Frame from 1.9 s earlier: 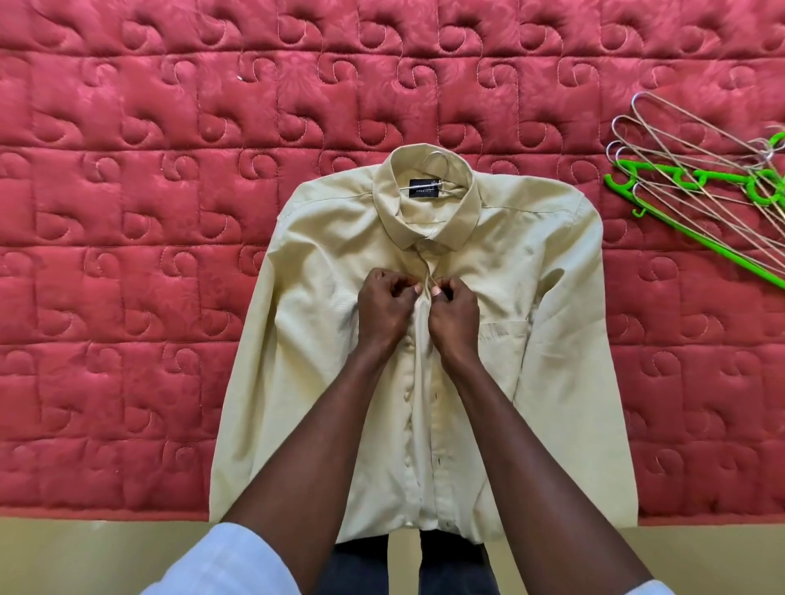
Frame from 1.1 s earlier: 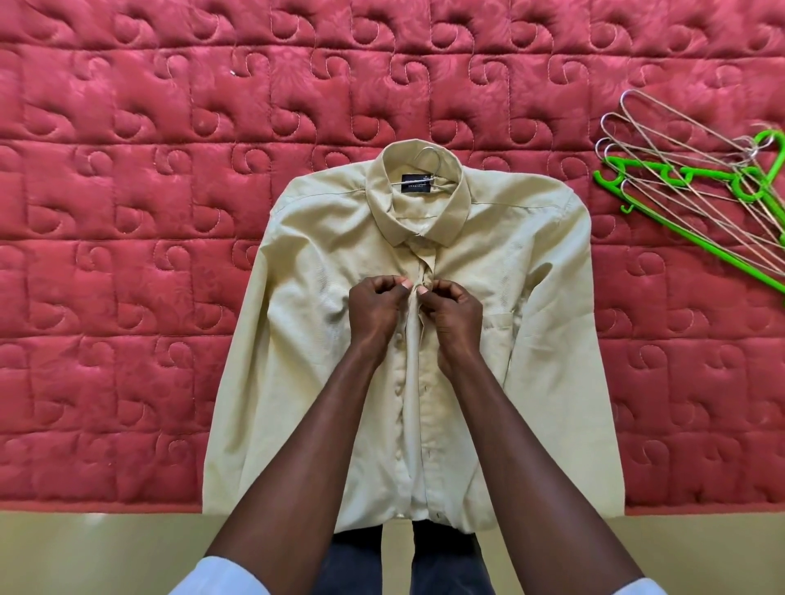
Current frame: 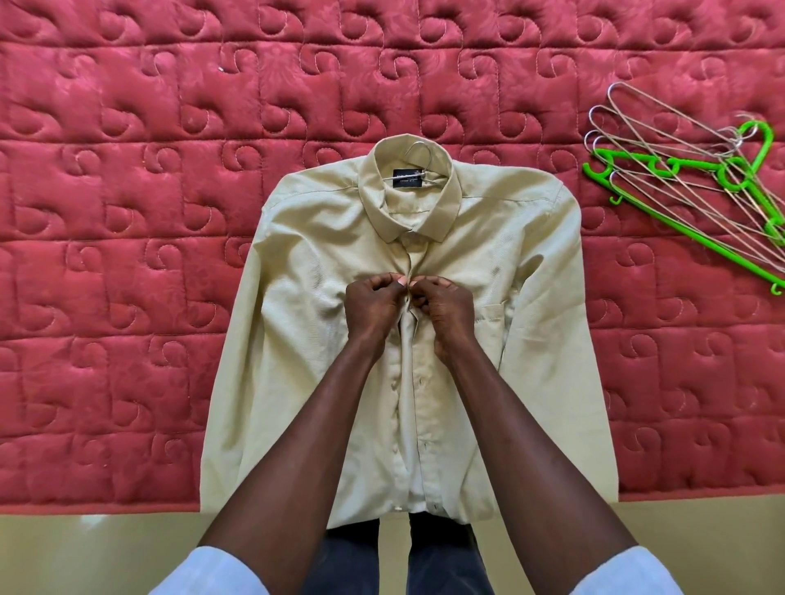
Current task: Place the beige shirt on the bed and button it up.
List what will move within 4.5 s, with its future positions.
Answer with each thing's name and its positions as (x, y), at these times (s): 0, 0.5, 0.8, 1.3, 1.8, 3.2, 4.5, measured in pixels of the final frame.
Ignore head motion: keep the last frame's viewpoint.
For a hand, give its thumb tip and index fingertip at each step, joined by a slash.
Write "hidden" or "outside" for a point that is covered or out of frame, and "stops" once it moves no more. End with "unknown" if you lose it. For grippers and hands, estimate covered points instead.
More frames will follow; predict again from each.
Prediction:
left hand: (405, 280)/(405, 281) (402, 278)/(403, 282) (398, 278)/(404, 287) (392, 276)/(393, 269) (381, 337)/(385, 331) (398, 335)/(394, 335) (394, 337)/(395, 335)
right hand: (412, 292)/(411, 285) (405, 290)/(409, 288) (405, 284)/(407, 289) (405, 283)/(410, 286) (409, 334)/(415, 336) (422, 341)/(419, 341) (403, 347)/(401, 343)

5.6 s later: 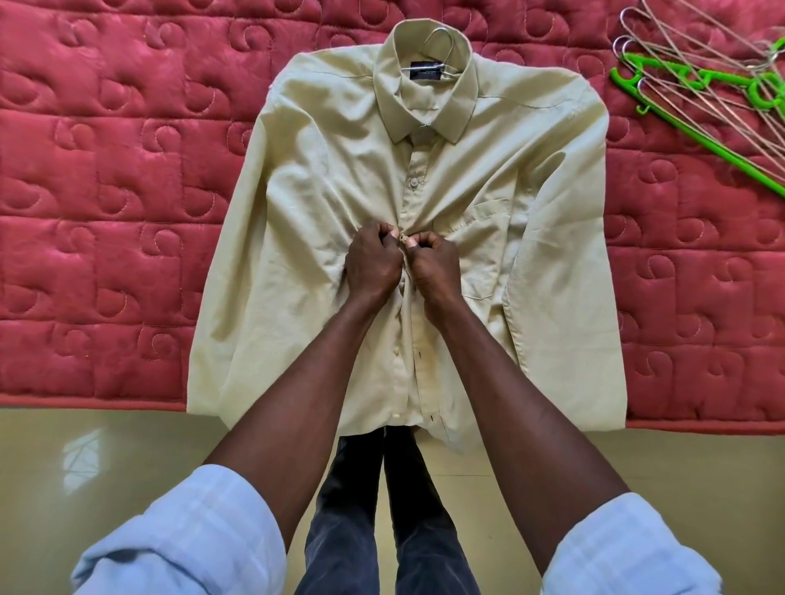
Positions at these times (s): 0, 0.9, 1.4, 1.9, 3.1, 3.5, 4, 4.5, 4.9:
beige shirt on a wire hanger: (410, 237) (413, 242) (413, 243) (412, 244) (413, 242) (412, 241) (413, 243) (413, 248) (416, 257)
left hand: (390, 232)/(394, 237) (402, 287)/(399, 291) (397, 293)/(397, 292) (400, 300)/(398, 297) (408, 294)/(410, 296) (409, 296)/(413, 296) (406, 294)/(408, 299) (394, 285)/(394, 280) (395, 378)/(395, 371)
right hand: (401, 239)/(402, 248) (409, 292)/(417, 292) (415, 297)/(416, 299) (414, 300)/(417, 295) (419, 301)/(414, 296) (416, 300)/(414, 297) (409, 296)/(411, 298) (412, 291)/(420, 296) (426, 375)/(424, 367)

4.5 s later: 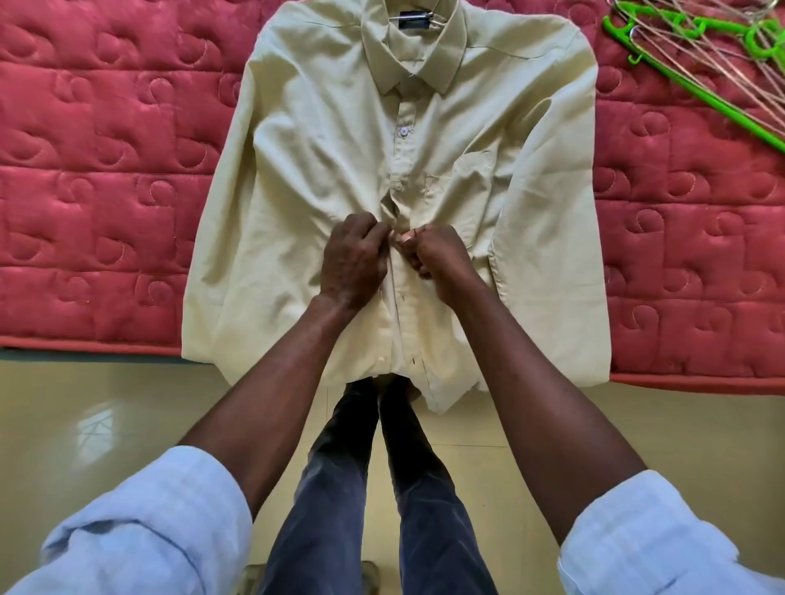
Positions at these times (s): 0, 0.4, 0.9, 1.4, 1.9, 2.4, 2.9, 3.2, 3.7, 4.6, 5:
beige shirt on a wire hanger: (399, 196) (400, 204) (398, 222) (396, 230) stops
left hand: (381, 234)/(380, 231) (380, 324)/(380, 318) (382, 307)/(379, 320) (373, 323)/(368, 331) (381, 323)/(387, 324) (396, 319)/(394, 325) (393, 324)/(390, 319) (392, 322)/(389, 317) (389, 323)/(384, 317) (383, 322)/(390, 325) (367, 313)/(369, 302)
right hand: (398, 240)/(404, 244) (411, 322)/(408, 314) (404, 317)/(411, 303) (393, 323)/(407, 304) (423, 330)/(416, 318) (410, 321)/(411, 319) (397, 329)/(393, 324) (397, 328)/(393, 324) (400, 327)/(393, 333) (395, 324)/(392, 332) (416, 316)/(415, 315)

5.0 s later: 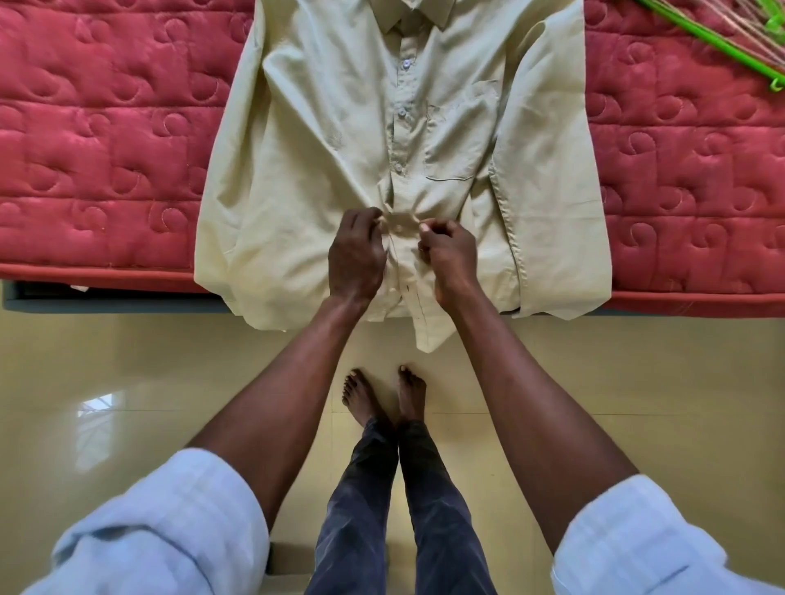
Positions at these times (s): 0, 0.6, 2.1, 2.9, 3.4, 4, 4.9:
left hand: (374, 226)/(376, 218) (385, 302)/(385, 286) (399, 292)/(401, 296) (397, 293)/(407, 295) (397, 288)/(404, 297) (377, 262)/(365, 242) (351, 217)/(350, 199)
right hand: (421, 230)/(420, 227) (405, 299)/(422, 286) (412, 297)/(409, 293) (409, 299)/(409, 299) (407, 293)/(407, 297) (449, 249)/(463, 230) (385, 240)/(407, 234)

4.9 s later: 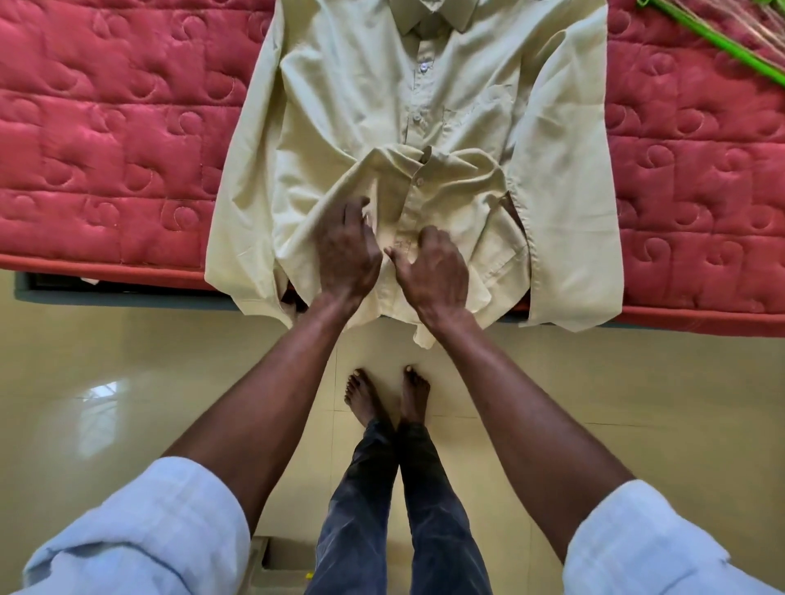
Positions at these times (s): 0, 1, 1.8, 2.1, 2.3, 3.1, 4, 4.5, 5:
left hand: (362, 223)/(363, 204) (412, 253)/(413, 250) (412, 255)/(412, 253) (412, 256)/(411, 253) (412, 256)/(411, 253) (409, 253)/(408, 252) (404, 252)/(406, 252) stops
right hand: (396, 247)/(418, 242) (420, 266)/(445, 252) (440, 264)/(452, 255) (451, 265)/(453, 260) (438, 263)/(444, 266) (417, 253)/(416, 250) (412, 262)/(411, 253) (409, 258)/(410, 255) (407, 259)/(406, 257)

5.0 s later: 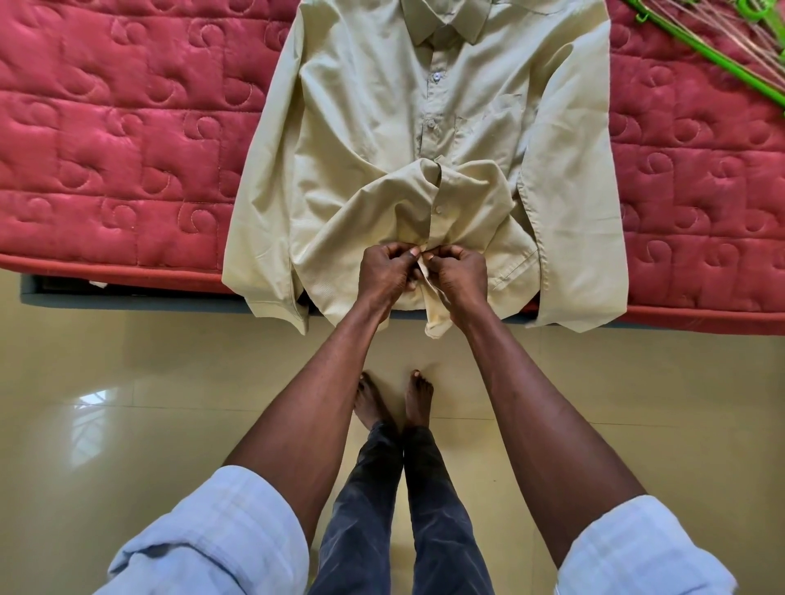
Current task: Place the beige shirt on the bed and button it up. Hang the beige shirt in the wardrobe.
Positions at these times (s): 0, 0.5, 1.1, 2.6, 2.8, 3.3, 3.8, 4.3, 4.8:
beige shirt on a wire hanger: (429, 148) (428, 146) (433, 140) (447, 52) (457, 24) hidden hidden hidden hidden
left hand: (416, 251)/(420, 258) (415, 252)/(416, 257) (380, 124)/(382, 123) outside outside unknown
right hand: (422, 260)/(421, 258) (423, 261)/(420, 258) (473, 145)/(465, 138) outside unknown

